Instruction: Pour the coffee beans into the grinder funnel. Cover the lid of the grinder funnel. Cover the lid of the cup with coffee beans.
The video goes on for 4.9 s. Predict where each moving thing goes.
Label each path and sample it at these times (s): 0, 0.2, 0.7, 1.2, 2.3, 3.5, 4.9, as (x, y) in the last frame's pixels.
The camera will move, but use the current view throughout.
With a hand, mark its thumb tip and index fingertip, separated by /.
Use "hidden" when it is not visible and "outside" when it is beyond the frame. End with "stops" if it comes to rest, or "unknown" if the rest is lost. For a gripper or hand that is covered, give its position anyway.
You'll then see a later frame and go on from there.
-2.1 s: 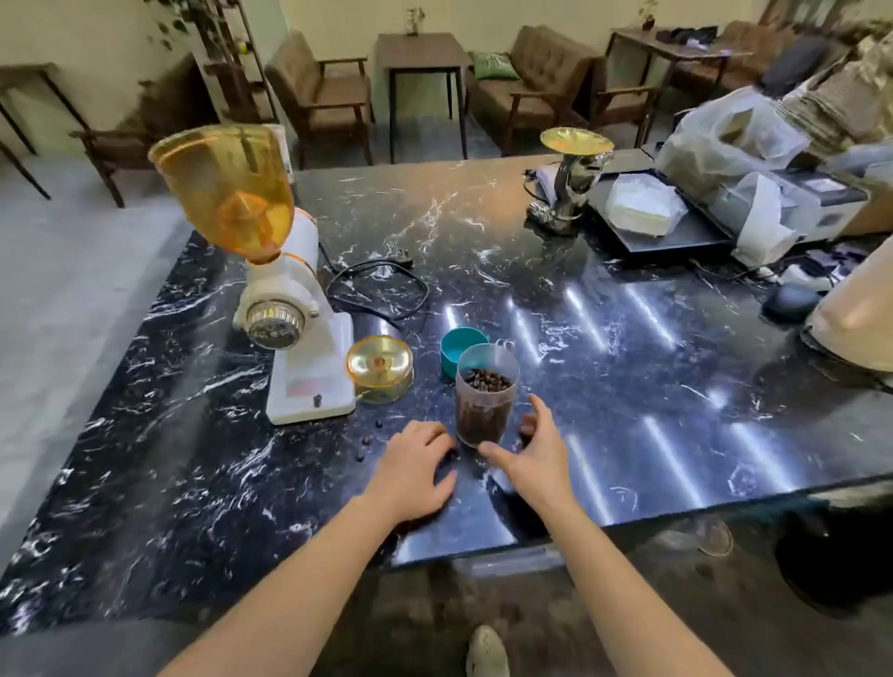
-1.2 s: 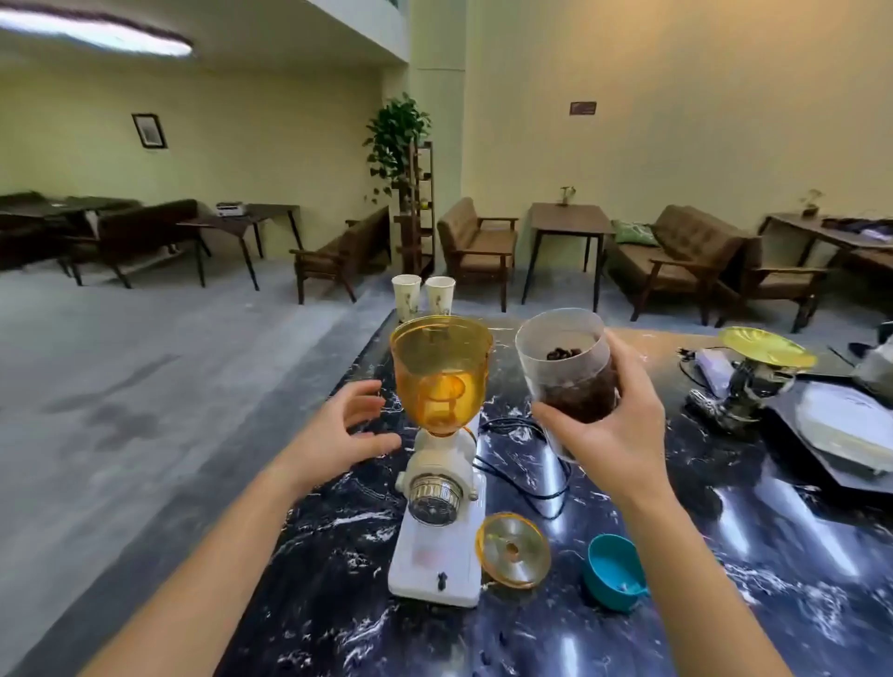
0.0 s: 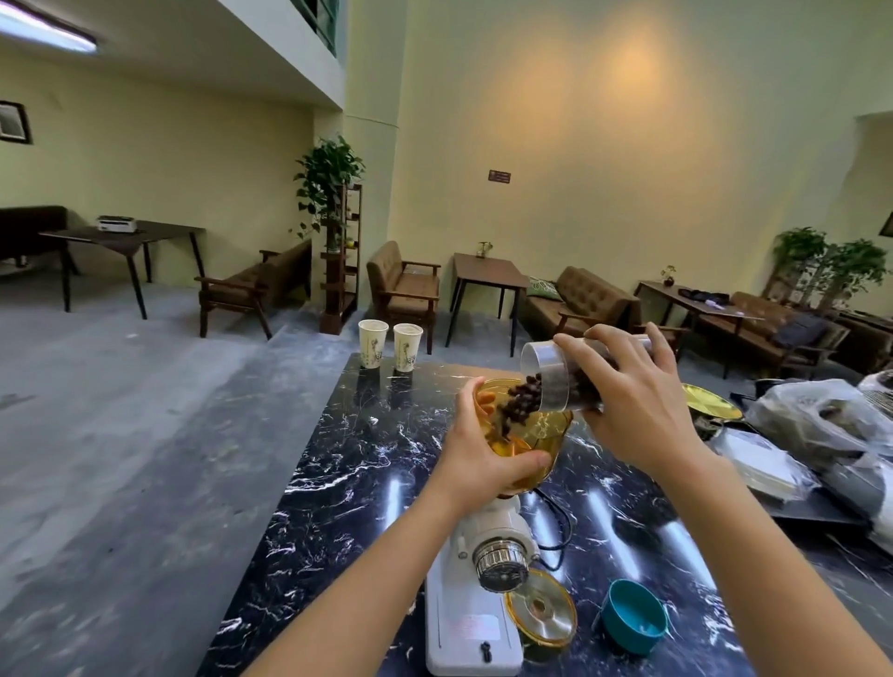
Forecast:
clear plastic cup: (565, 374) (562, 376) (564, 375) (607, 390) outside hidden (679, 670)
teal cup lid: (635, 616) (635, 616) (635, 616) (635, 616) (635, 616) (635, 616) (713, 610)
amber grinder funnel lid: (541, 607) (541, 607) (541, 607) (541, 607) (539, 608) (518, 405) (527, 404)
portion of coffee beans: (523, 399) (519, 405) (516, 408) (502, 447) stops
left hand: (551, 458)/(492, 376) (552, 456)/(492, 374) (551, 457)/(492, 375) (543, 457)/(490, 377) (544, 458)/(489, 378) (549, 456)/(478, 370) outside/(684, 663)
right hand: (585, 413)/(564, 340) (588, 413)/(563, 339) (589, 411)/(563, 337) (579, 425)/(615, 351) (556, 625)/(561, 634) (529, 437)/(530, 419) (732, 649)/(708, 577)

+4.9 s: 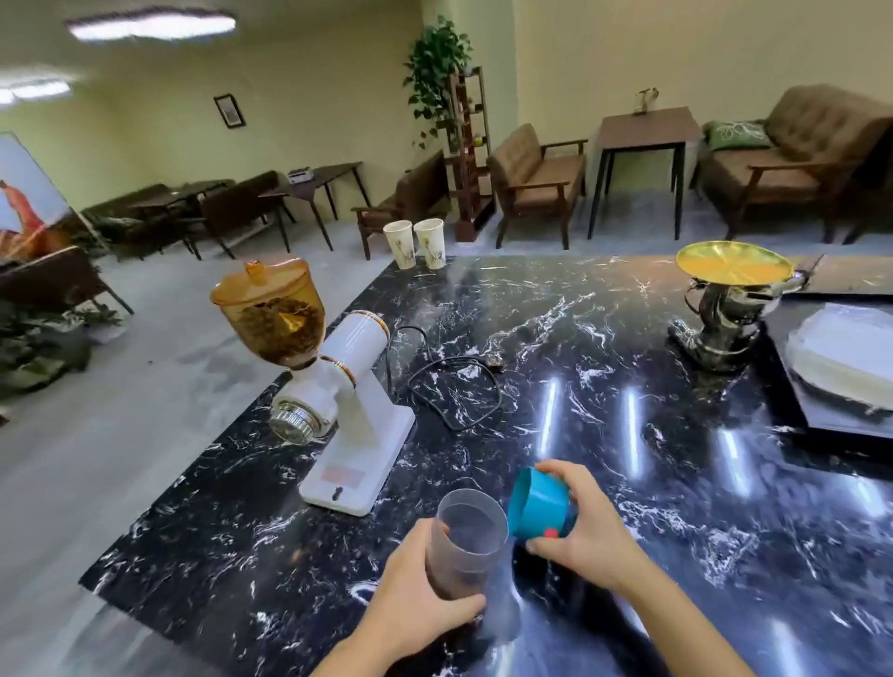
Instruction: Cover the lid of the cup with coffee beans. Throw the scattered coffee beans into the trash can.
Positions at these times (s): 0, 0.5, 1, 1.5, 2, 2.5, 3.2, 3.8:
clear plastic cup: (466, 544) (524, 550) (527, 570) (523, 567) (587, 525) outside hidden hidden
teal cup lid: (539, 504) (546, 521) (550, 546) (544, 539) (614, 495) outside hidden hidden
left hand: (486, 604)/(461, 538) (548, 599)/(521, 528) (536, 628)/(527, 551) (529, 626)/(520, 552) (613, 565)/(583, 506) (831, 555)/(814, 472) (623, 668)/(628, 646) (347, 557)/(353, 537)
right hand: (530, 542)/(534, 470) (532, 503)/(517, 470) (533, 533)/(525, 491) (530, 521)/(530, 495) (577, 478)/(617, 450) outside (687, 548)/(692, 537) (376, 539)/(380, 550)

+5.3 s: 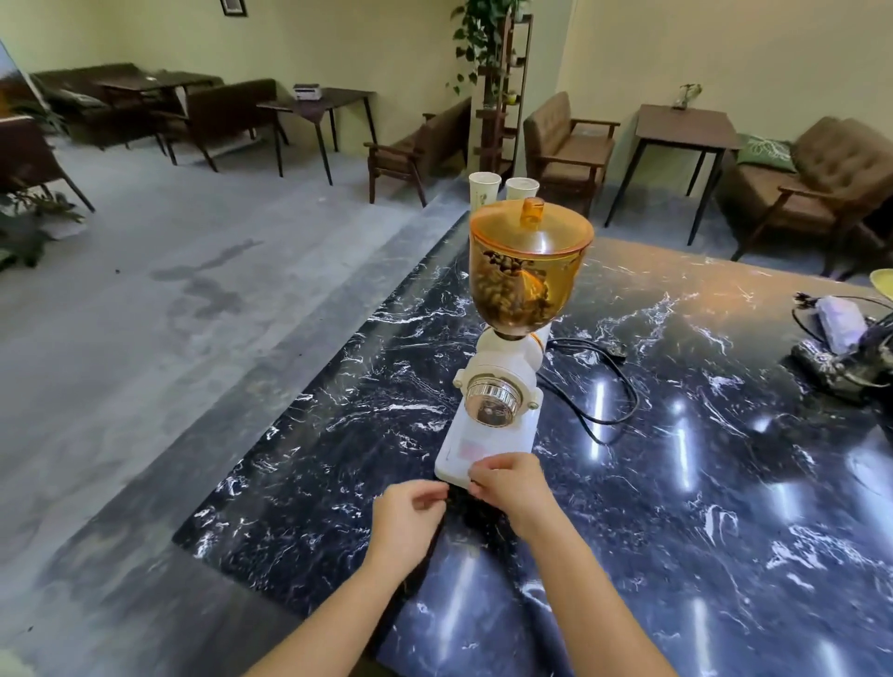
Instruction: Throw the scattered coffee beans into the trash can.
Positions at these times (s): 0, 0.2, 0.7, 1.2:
left hand: (434, 502)/(445, 485) (400, 500)/(408, 474) (212, 441)/(179, 448) (222, 446)/(211, 453)
right hand: (474, 474)/(472, 474) (463, 487)/(464, 481) (198, 442)/(218, 461) (231, 432)/(222, 441)

